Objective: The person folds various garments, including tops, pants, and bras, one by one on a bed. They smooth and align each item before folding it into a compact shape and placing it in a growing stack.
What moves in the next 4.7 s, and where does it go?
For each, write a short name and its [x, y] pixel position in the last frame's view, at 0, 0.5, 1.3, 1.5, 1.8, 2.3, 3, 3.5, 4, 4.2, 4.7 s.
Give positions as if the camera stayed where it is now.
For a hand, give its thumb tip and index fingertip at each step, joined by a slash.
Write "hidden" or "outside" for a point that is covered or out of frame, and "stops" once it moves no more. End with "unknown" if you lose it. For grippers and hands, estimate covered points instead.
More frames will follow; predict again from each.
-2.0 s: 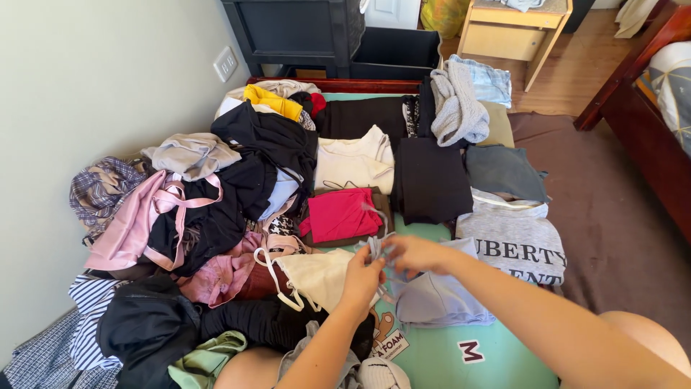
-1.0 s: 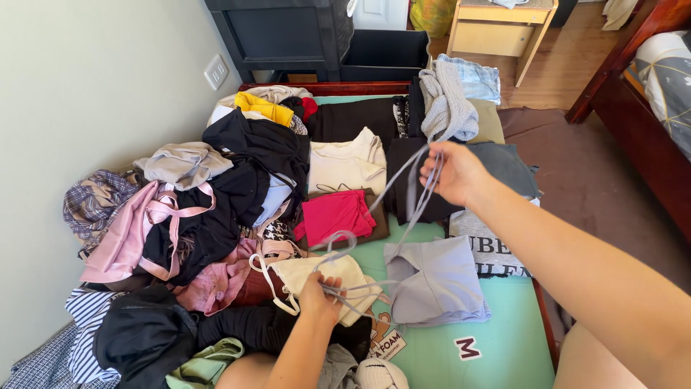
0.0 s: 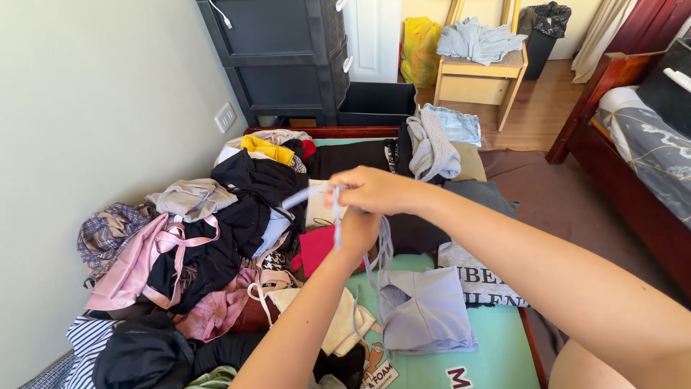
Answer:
left hand: [384, 204]/[388, 203] [364, 214]/[371, 229] [368, 214]/[371, 229] [366, 214]/[369, 226] [361, 216]/[369, 228] [369, 218]/[372, 227] [361, 250]/[366, 253] [351, 253]/[360, 255] [355, 252]/[361, 255] [355, 246]/[362, 246] [357, 238]/[364, 232]
right hand: [345, 202]/[332, 202] [375, 222]/[367, 224] [372, 237]/[375, 232] [376, 231]/[375, 232] [385, 227]/[379, 238] [380, 251]/[382, 255] [367, 245]/[360, 248] [380, 230]/[375, 233] [372, 236]/[363, 243] [373, 236]/[369, 241] [384, 238]/[384, 241]

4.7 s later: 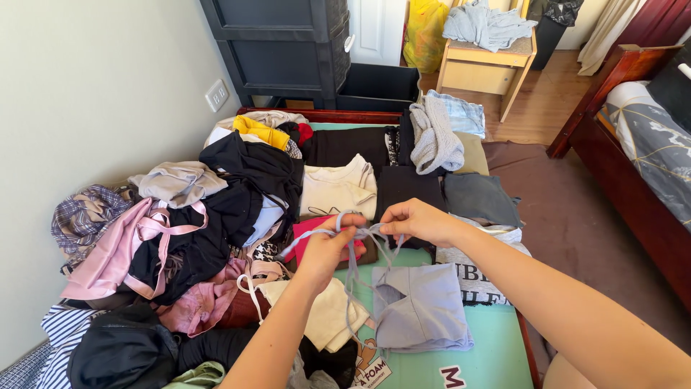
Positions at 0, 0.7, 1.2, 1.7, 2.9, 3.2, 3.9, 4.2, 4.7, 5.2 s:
lavender-gray strappy top: [419, 308] [419, 310] [418, 309] [418, 305] [425, 302] [423, 300] [420, 288] [412, 290] [416, 293] [418, 293]
left hand: [353, 230]/[361, 223] [367, 237]/[374, 230] [367, 236]/[377, 228] [321, 264]/[335, 267] [439, 224]/[430, 221] [441, 272]/[423, 219] [429, 292]/[412, 257] [457, 309]/[431, 275] [394, 301]/[385, 282] [444, 309]/[410, 281]
right hand: [382, 230]/[381, 233] [389, 239]/[369, 239] [384, 238]/[387, 246] [460, 245]/[471, 260] [405, 255]/[396, 234] [441, 263]/[436, 267] [507, 243]/[500, 248] [474, 264]/[477, 267] [403, 303]/[396, 288] [448, 295]/[447, 299]

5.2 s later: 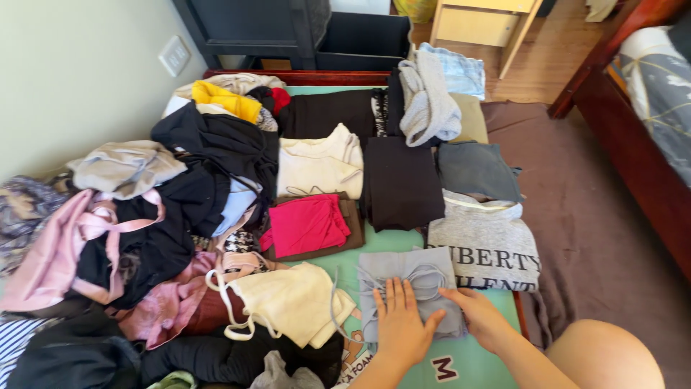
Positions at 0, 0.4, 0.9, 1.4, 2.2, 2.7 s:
lavender-gray strappy top: [410, 292] [396, 294] [319, 267] [311, 201] [301, 166] [292, 189]
left hand: [440, 312]/[400, 280] [388, 253]/[397, 260] [294, 254]/[310, 246] [271, 192]/[295, 187] [259, 153]/[282, 145] [270, 182]/[284, 174]
right hand: [443, 293]/[442, 294] [401, 289]/[401, 274] [359, 245]/[359, 238] [351, 182]/[335, 189] [324, 201]/[321, 191] [310, 200]/[299, 199]

